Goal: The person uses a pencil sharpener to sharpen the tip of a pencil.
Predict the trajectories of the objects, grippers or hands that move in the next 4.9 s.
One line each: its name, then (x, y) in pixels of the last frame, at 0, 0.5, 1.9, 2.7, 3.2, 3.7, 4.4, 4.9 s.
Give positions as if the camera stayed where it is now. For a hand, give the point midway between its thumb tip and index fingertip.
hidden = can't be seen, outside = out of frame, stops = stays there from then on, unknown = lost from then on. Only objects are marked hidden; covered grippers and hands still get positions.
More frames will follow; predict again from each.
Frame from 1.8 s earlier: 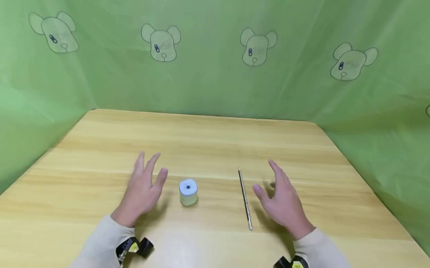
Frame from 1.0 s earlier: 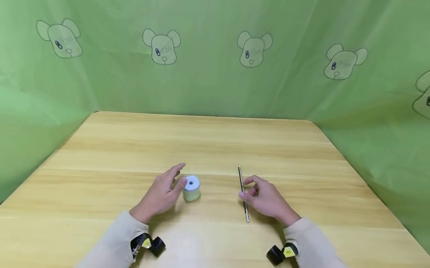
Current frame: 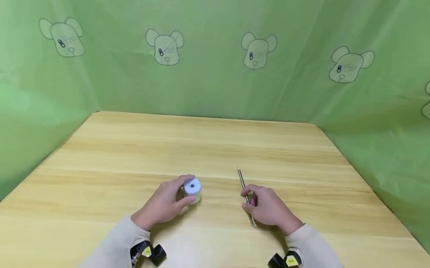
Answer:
dark striped pencil: (247, 197) (249, 195) (250, 177) (227, 190) (220, 188) (225, 189) (227, 192) (230, 192)
right hand: (252, 200) (255, 196) (260, 180) (250, 190) (245, 189) (254, 187) (250, 195) (250, 191)

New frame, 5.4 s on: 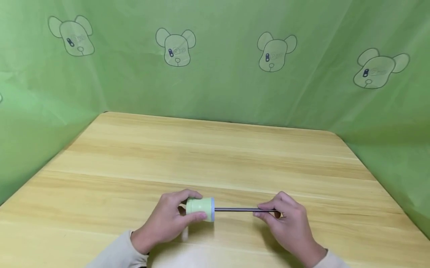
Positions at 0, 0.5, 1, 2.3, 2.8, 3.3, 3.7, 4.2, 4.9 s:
right hand: (266, 210) (261, 221) (265, 207) (261, 214) (263, 206) (264, 212) (261, 208) (262, 212) (262, 212)

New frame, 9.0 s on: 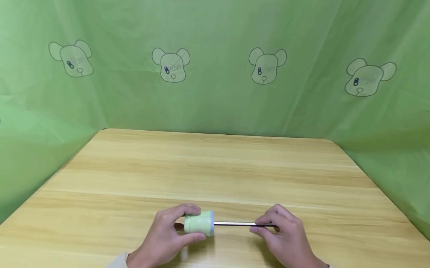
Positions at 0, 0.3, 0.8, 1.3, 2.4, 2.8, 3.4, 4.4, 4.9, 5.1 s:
right hand: (263, 227) (262, 230) (261, 229) (263, 225) (262, 223) (257, 230) (261, 225) (257, 225) stops

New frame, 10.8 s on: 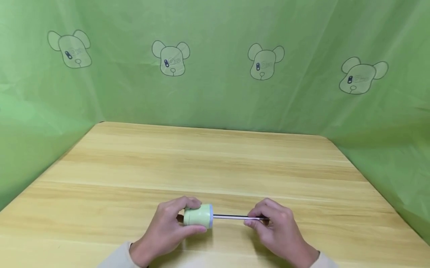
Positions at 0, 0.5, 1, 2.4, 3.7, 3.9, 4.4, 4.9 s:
right hand: (257, 220) (254, 221) (257, 210) (258, 213) (257, 214) (260, 216) (258, 218) (254, 217)

